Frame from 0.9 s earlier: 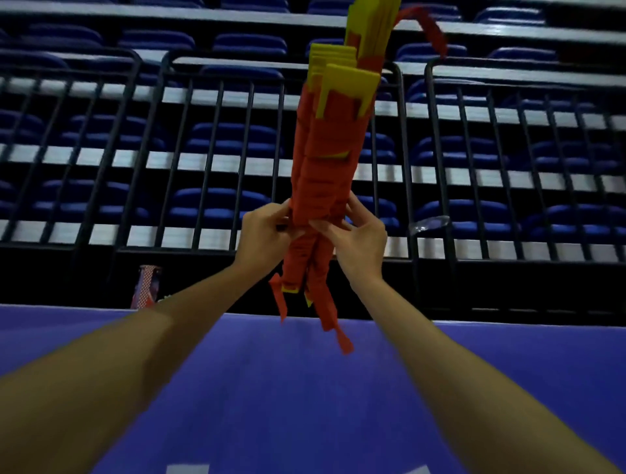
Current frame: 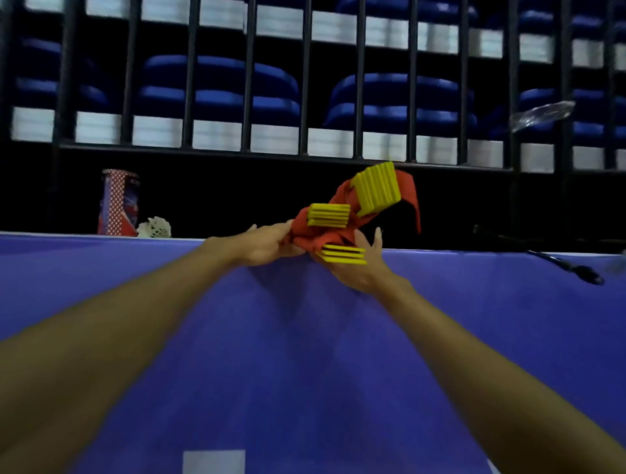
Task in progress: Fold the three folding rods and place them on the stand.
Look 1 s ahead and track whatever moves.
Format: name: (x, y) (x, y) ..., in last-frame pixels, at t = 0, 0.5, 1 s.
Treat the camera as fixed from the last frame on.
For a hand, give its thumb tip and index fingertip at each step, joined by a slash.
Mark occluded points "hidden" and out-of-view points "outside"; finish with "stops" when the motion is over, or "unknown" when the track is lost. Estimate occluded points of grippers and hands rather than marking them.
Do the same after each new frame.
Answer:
left hand: (306, 251)/(303, 247) (319, 248)/(304, 205) (312, 221)/(305, 192)
right hand: (312, 248)/(317, 222) (367, 255)/(399, 209) (352, 221)/(363, 191)

